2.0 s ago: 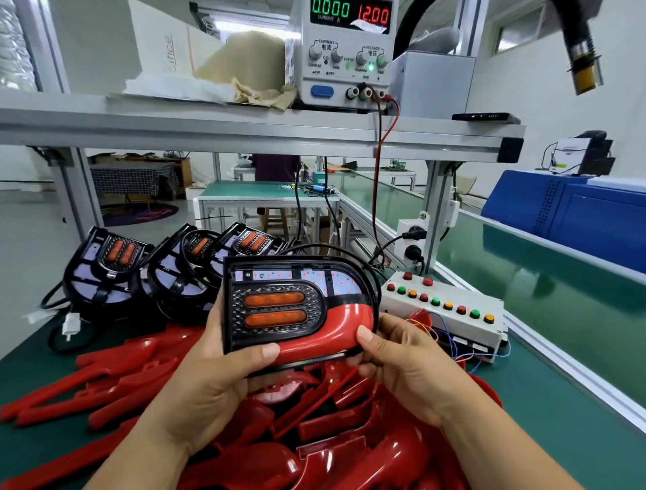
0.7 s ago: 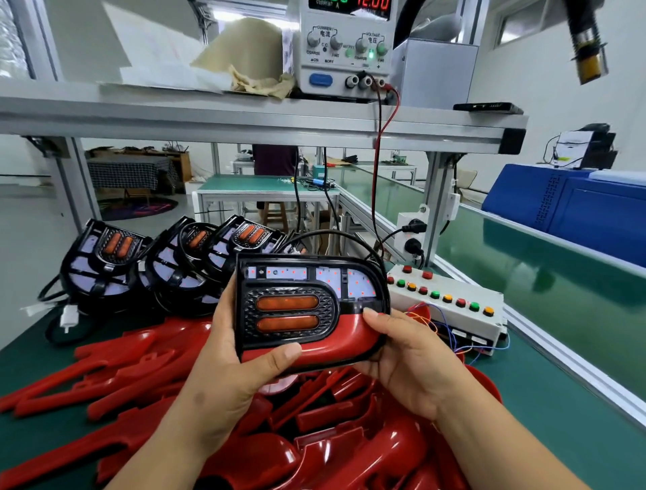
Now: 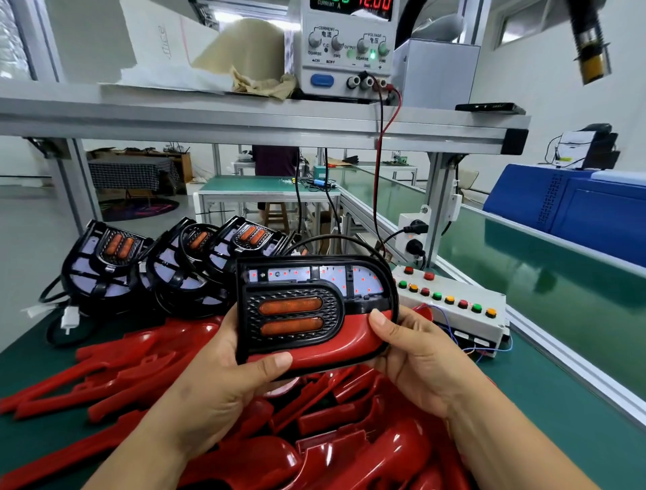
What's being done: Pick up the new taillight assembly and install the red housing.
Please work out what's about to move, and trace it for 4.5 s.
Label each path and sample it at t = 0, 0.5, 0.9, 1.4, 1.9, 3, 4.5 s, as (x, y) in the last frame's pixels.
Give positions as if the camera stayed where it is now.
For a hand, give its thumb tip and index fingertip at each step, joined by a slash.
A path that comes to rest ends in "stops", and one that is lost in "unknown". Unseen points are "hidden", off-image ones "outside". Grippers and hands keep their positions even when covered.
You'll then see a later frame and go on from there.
black taillight assembly with amber strips: (315, 313) (317, 311) (319, 311) (323, 302) (322, 304) (320, 316) (375, 255)
red housing cover: (107, 387) (107, 387) (107, 387) (107, 387) (116, 377) (337, 265) (315, 316)
left hand: (290, 361)/(287, 299) (290, 355)/(288, 299) (305, 359)/(291, 300) (299, 330)/(294, 297) (81, 397)/(91, 373) (300, 277)/(332, 243) (305, 333)/(330, 313)
right hand: (368, 319)/(352, 312) (372, 314)/(354, 304) (362, 320)/(354, 306) (386, 300)/(361, 307) (379, 305)/(357, 309) (378, 299)/(356, 307) (429, 278)/(406, 275)

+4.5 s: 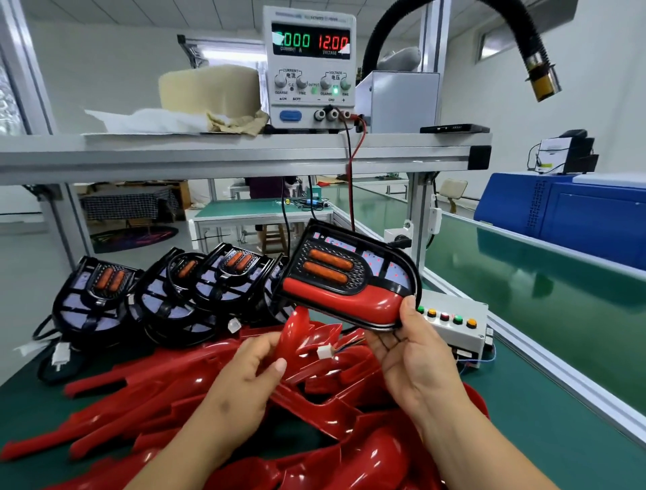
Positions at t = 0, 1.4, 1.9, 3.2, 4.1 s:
black taillight assembly with amber strips: (349, 275) (287, 351) (289, 355) (288, 360) (290, 369)
red housing cover: (291, 338) (309, 305) (315, 307) (314, 315) (313, 319)
left hand: (284, 356)/(305, 334) (305, 317)/(335, 257) (310, 328)/(344, 281) (307, 326)/(337, 283) (313, 336)/(345, 295)
right hand: (401, 294)/(380, 293) (350, 318)/(324, 324) (350, 318)/(322, 331) (344, 324)/(324, 333) (346, 317)/(317, 331)

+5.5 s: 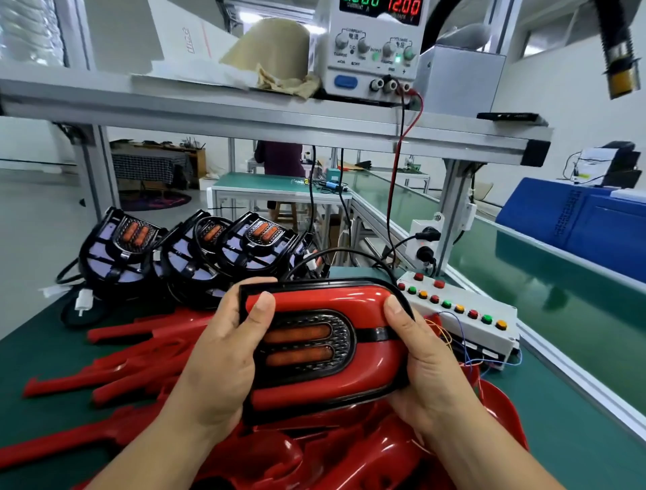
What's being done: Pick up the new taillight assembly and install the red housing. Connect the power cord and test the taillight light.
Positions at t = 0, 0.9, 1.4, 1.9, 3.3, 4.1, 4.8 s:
black taillight assembly with amber strips: (325, 346) (326, 340) (334, 301) (328, 299) (256, 361) (286, 362) (286, 362)
red housing cover: (328, 301) (326, 298) (343, 266) (345, 266) (262, 326) (297, 331) (297, 331)
test lead with white connector: hidden hidden hidden hidden (349, 333) (365, 300) (379, 308)
left hand: (269, 296)/(290, 287) (253, 286)/(291, 281) (270, 288)/(268, 262) (282, 307)/(289, 297) (202, 311)/(201, 324) (238, 262)/(250, 242) (276, 198)/(284, 205)
right hand: (379, 303)/(356, 294) (368, 313)/(352, 304) (386, 289)/(359, 290) (376, 300)/(362, 292) (370, 304)/(369, 313) (357, 311)/(367, 313) (372, 315)/(372, 313)

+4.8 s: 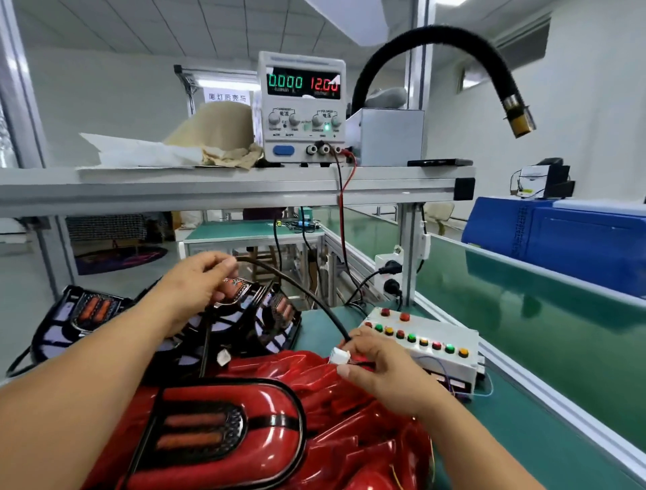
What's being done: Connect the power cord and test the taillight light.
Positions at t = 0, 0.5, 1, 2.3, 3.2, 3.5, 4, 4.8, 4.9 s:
test lead with white connector: (340, 357) (333, 356) (325, 371) (345, 342) (344, 346) stops
left hand: (231, 261)/(240, 267) (339, 323)/(350, 305) (317, 322)/(339, 305) (334, 324)/(342, 318) (335, 334)/(343, 327) (320, 327)/(334, 325) (319, 332)/(331, 318) (327, 334)/(338, 323) (327, 335)/(338, 323)
right hand: (334, 365)/(334, 363) (327, 363)/(325, 352) (321, 380)/(325, 377) (350, 343)/(356, 364) (344, 352)/(352, 361) (345, 350)/(350, 357) (343, 353)/(348, 357) (350, 349)/(353, 359) (350, 349)/(353, 359)

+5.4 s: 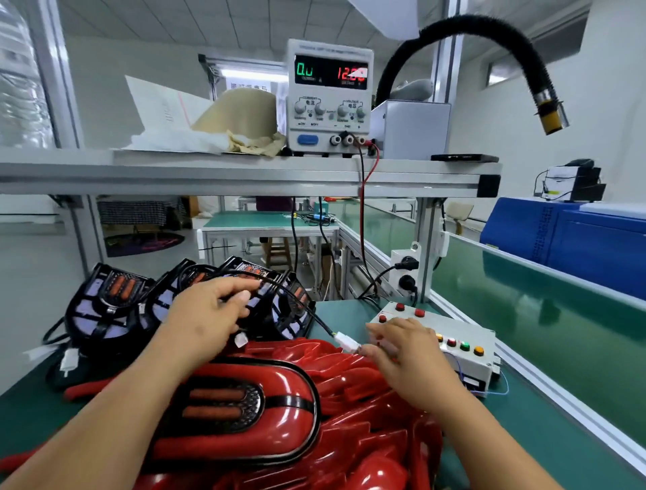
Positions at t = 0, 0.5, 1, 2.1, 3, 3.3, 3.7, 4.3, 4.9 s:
black taillight assembly with amber strips: (237, 409) (234, 407) (220, 424) (239, 390) (249, 381) (249, 383) (247, 382) stops
red housing cover: (250, 374) (245, 374) (232, 389) (246, 364) (252, 349) (253, 351) (250, 350) (246, 349) (244, 348)
left hand: (247, 291)/(265, 282) (175, 367)/(181, 352) outside/(409, 486) (155, 355)/(166, 340) (176, 369)/(189, 349) (176, 369)/(190, 346) (177, 368)/(192, 346) (180, 368)/(191, 355) (180, 369)/(194, 363)
right hand: (362, 341)/(362, 323) (385, 328)/(389, 338) outside/(467, 437) (450, 388)/(464, 361) (346, 326)/(373, 327) (346, 328)/(376, 321) (355, 327)/(392, 321) (352, 327)/(385, 320) (340, 325)/(372, 321)

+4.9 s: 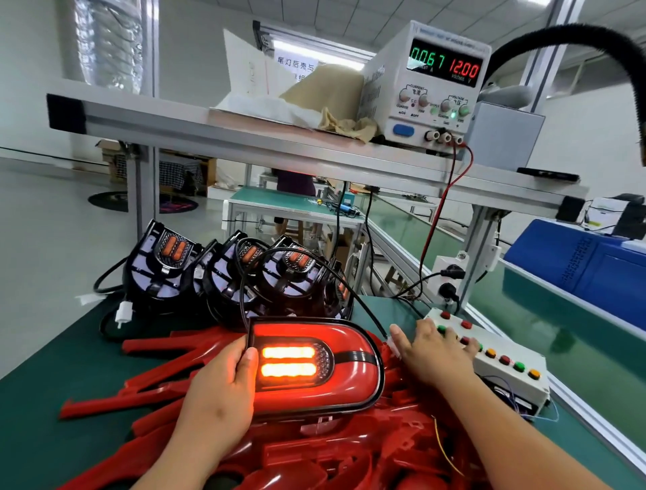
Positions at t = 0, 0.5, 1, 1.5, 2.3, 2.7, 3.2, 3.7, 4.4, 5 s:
black taillight assembly with amber strips: (311, 365) (310, 366) (311, 366) (311, 364) (311, 364) (311, 364) (310, 365) (313, 367) (314, 367) (346, 387)
red housing cover: (316, 333) (315, 334) (317, 333) (317, 332) (316, 332) (315, 331) (314, 332) (318, 336) (320, 336) (288, 346)
test lead with white connector: (395, 348) (395, 348) (395, 348) (395, 348) (395, 348) (395, 348) (395, 348) (395, 348) (415, 332) (441, 340)
left hand: (254, 343)/(275, 341) (253, 341)/(270, 335) (253, 341)/(271, 331) (251, 343)/(266, 334) (250, 341)/(264, 328) (250, 342)/(269, 340) (251, 343)/(271, 337) (258, 342)/(277, 345) (262, 339)/(274, 342) (402, 325)/(419, 300)
right hand: (393, 324)/(420, 325) (395, 322)/(422, 329) (407, 325)/(424, 329) (463, 356)/(500, 366) (460, 349)/(490, 358) (419, 333)/(439, 329) (424, 337)/(429, 330) (401, 319)/(416, 334) (408, 318)/(414, 325) (415, 337)/(423, 327)

